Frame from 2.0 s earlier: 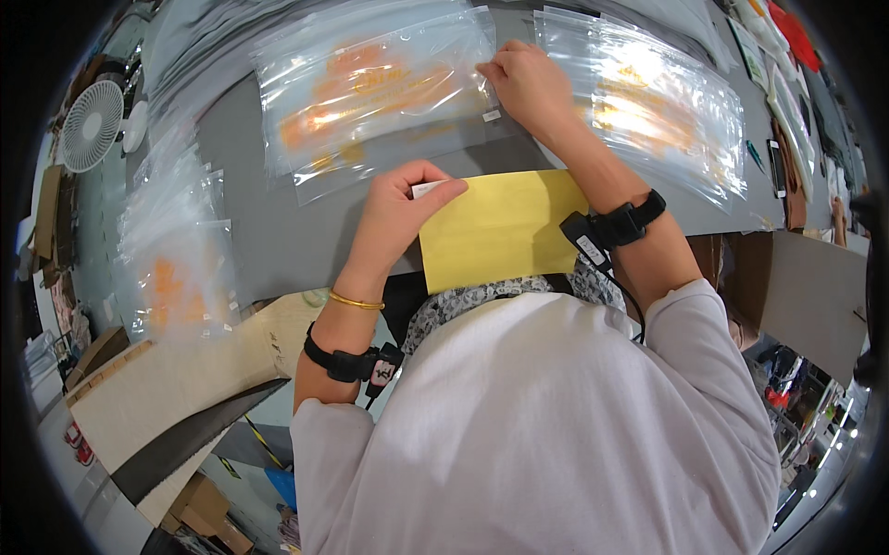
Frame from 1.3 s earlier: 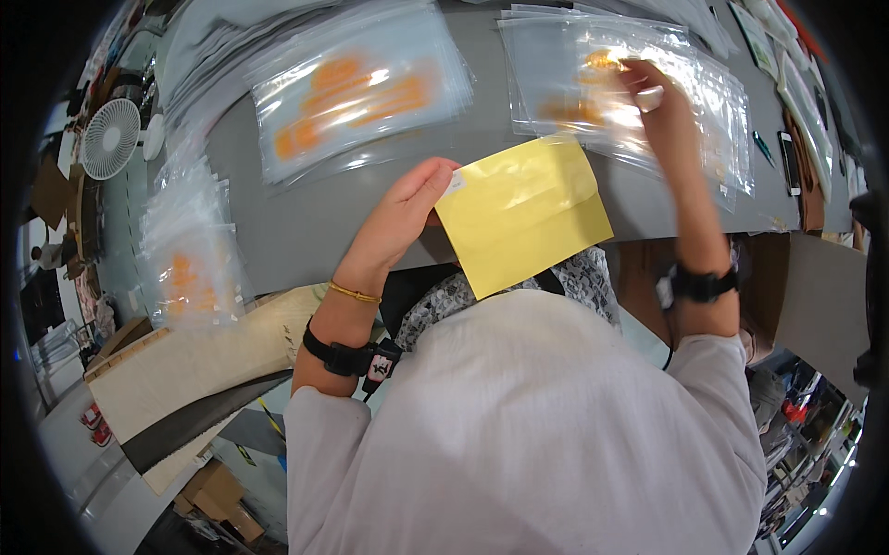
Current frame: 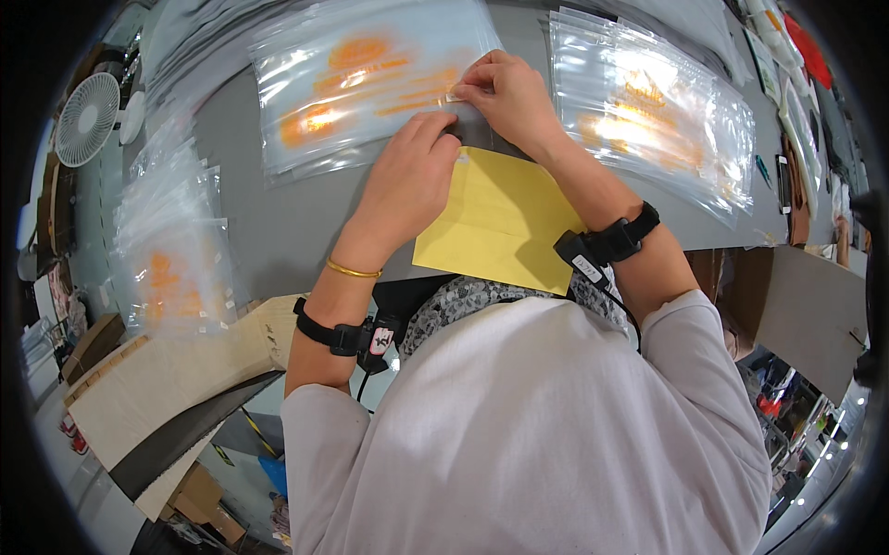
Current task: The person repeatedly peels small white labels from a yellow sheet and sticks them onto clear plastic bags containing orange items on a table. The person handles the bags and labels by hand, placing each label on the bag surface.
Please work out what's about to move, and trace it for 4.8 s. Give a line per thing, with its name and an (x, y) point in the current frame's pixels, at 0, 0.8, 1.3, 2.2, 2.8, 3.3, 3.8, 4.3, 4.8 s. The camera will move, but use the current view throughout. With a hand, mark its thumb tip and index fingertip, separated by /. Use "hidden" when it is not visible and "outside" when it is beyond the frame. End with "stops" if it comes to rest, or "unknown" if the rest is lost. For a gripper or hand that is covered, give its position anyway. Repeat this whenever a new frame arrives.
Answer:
yellow label backing sheet: (500, 219) (505, 219) (513, 225) (539, 209) (529, 209) (535, 225) (539, 227) (521, 234) (520, 223)
clear plastic bag with orange print: (368, 92) (372, 85) (401, 74) (658, 116) (658, 116) (658, 116) (658, 116) (658, 116) hidden
clear plastic bag with orange print: hidden hidden hidden (398, 84) (398, 84) (398, 84) (396, 88) (380, 85) (631, 99)
small white label: (453, 96) (466, 87) (506, 87) (730, 209) (730, 209) (730, 209) (730, 209) (730, 209) hidden
small white label: (463, 158) (471, 157) (469, 165) (490, 157) (524, 146) (495, 100) (501, 101) (483, 97) hidden
left hand: (453, 155)/(449, 148) (464, 156)/(457, 150) (458, 162)/(454, 159) (474, 148)/(489, 150) (482, 147)/(489, 152) (499, 156)/(492, 150) (503, 159)/(493, 154) (471, 176)/(462, 172) (466, 160)/(458, 159)
right hand: (461, 91)/(467, 88) (467, 57)/(493, 60) (515, 43)/(520, 42) (502, 161)/(508, 143) (528, 143)/(535, 143) (504, 97)/(511, 97) (506, 74)/(528, 64) (481, 58)/(501, 61) (664, 47)/(659, 54)

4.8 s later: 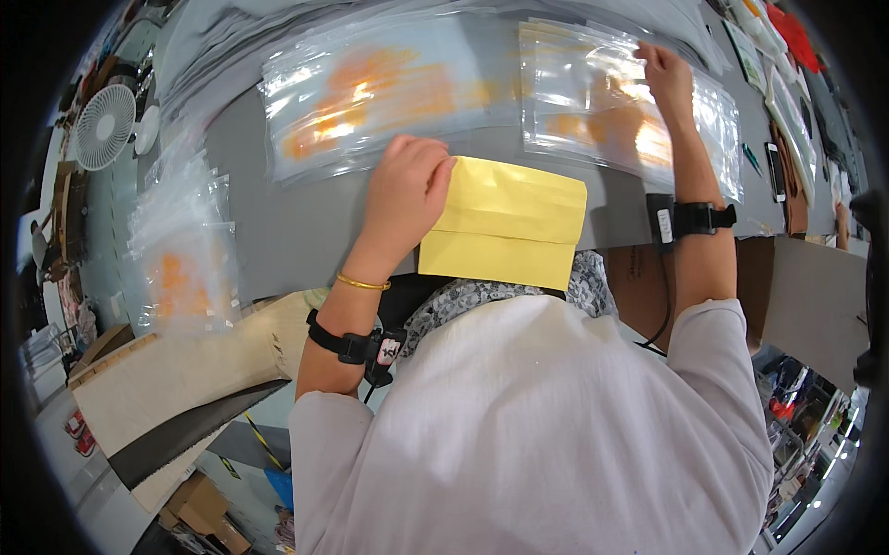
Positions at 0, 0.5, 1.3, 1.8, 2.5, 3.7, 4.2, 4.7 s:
yellow label backing sheet: (504, 222) (537, 211) (513, 217) (517, 213) (499, 220) (511, 220) (491, 223) (495, 227)
clear plastic bag with orange print: (378, 100) (378, 100) (378, 100) (378, 100) (475, 79) (593, 92) stops
small white label: hidden (484, 144) (491, 99) (486, 112) hidden hidden hidden hidden
small white label: hidden hidden hidden hidden (437, 169) (459, 169) (452, 118) hidden
left hand: (450, 164)/(443, 164) (463, 139)/(489, 147) (473, 153)/(473, 146) (477, 159)/(478, 149) (432, 165)/(447, 176) (454, 178)/(464, 178) (439, 174)/(437, 158) (440, 176)/(440, 166)
right hand: (639, 45)/(636, 54) (494, 157)/(495, 140) (500, 94)/(508, 95) (495, 94)/(509, 73) (534, 22)/(542, 27) (470, 164)/(482, 162) (457, 115)/(466, 116) (462, 114)/(477, 105)

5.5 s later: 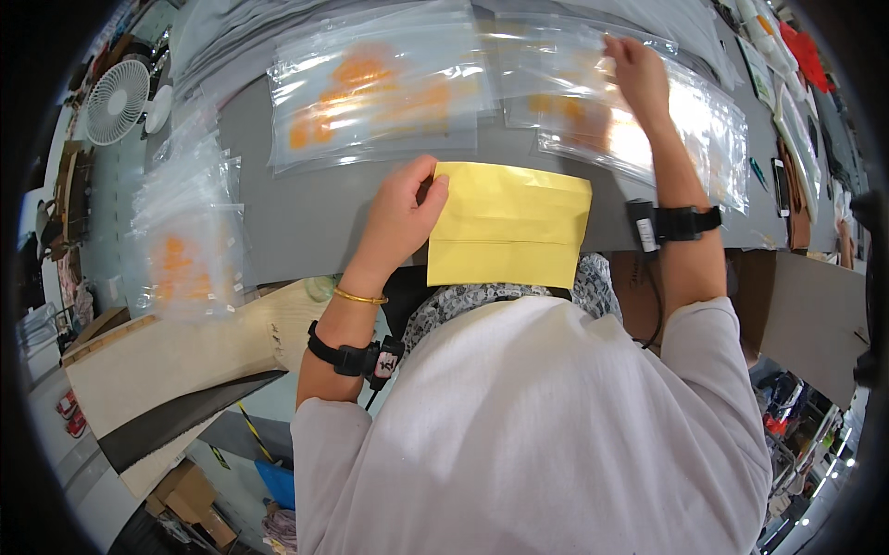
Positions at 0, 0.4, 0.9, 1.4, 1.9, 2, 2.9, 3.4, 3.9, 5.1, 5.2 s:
yellow label backing sheet: (507, 223) (521, 195) (477, 144) (452, 187) (469, 178) (467, 183) (434, 246) (455, 267) (441, 274) (396, 228) (397, 226)
clear plastic bag with orange print: (563, 83) (615, 101) stops
small white label: hidden hidden hidden hidden hidden hidden (450, 186) (456, 190) (456, 192) (453, 131) (455, 130)
left hand: (443, 181)/(440, 186) (436, 157)/(443, 161) (402, 201)/(410, 193) (383, 167)/(436, 160) (427, 169)/(448, 161) (429, 171)/(446, 160) (404, 205)/(397, 183) (457, 199)/(464, 191) (447, 201)/(456, 194) (444, 181)/(438, 171) (444, 180)/(440, 173)
right hand: (604, 37)/(607, 51) (589, 122)/(598, 104) (503, 159)/(483, 162) (457, 196)/(437, 175) (478, 196)/(463, 184) (493, 174)/(498, 156) (449, 188)/(445, 186) (475, 192)/(469, 173) (468, 197)/(462, 186) (464, 124)/(471, 125) (464, 125)/(472, 126)

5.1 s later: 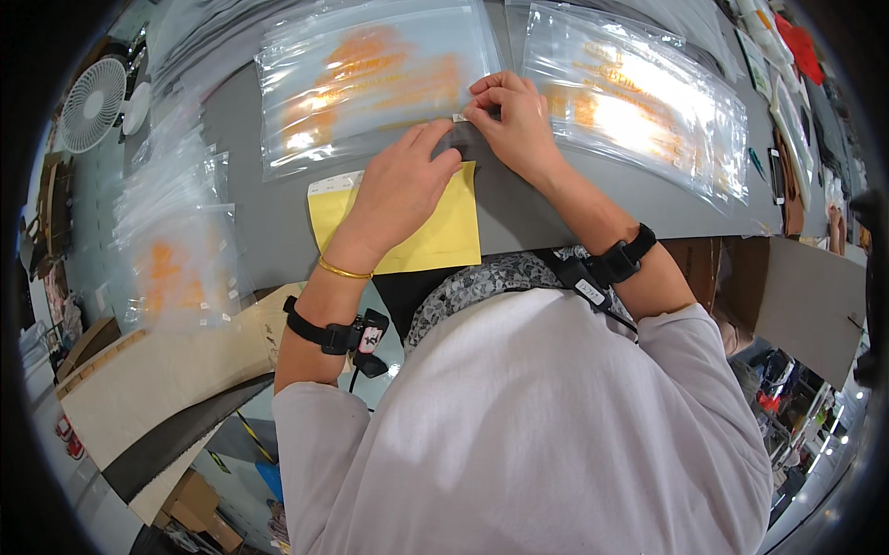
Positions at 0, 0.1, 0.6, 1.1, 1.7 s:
yellow label backing sheet: (403, 222) (404, 220) (414, 234) (445, 243) (458, 265)
clear plastic bag with orange print: (372, 89) (372, 89) (380, 107) (620, 92) (641, 104)
small white label: (458, 118) (462, 117) (475, 110) hidden hidden
left hand: (453, 170)/(446, 160) (454, 170)/(449, 162) (471, 182)/(465, 175) (442, 166)/(436, 167) (451, 182)/(454, 184)
right hand: (471, 111)/(476, 112) (470, 111)/(477, 112) (461, 61)/(486, 64) (644, 37)/(658, 32) (488, 186)/(473, 172)

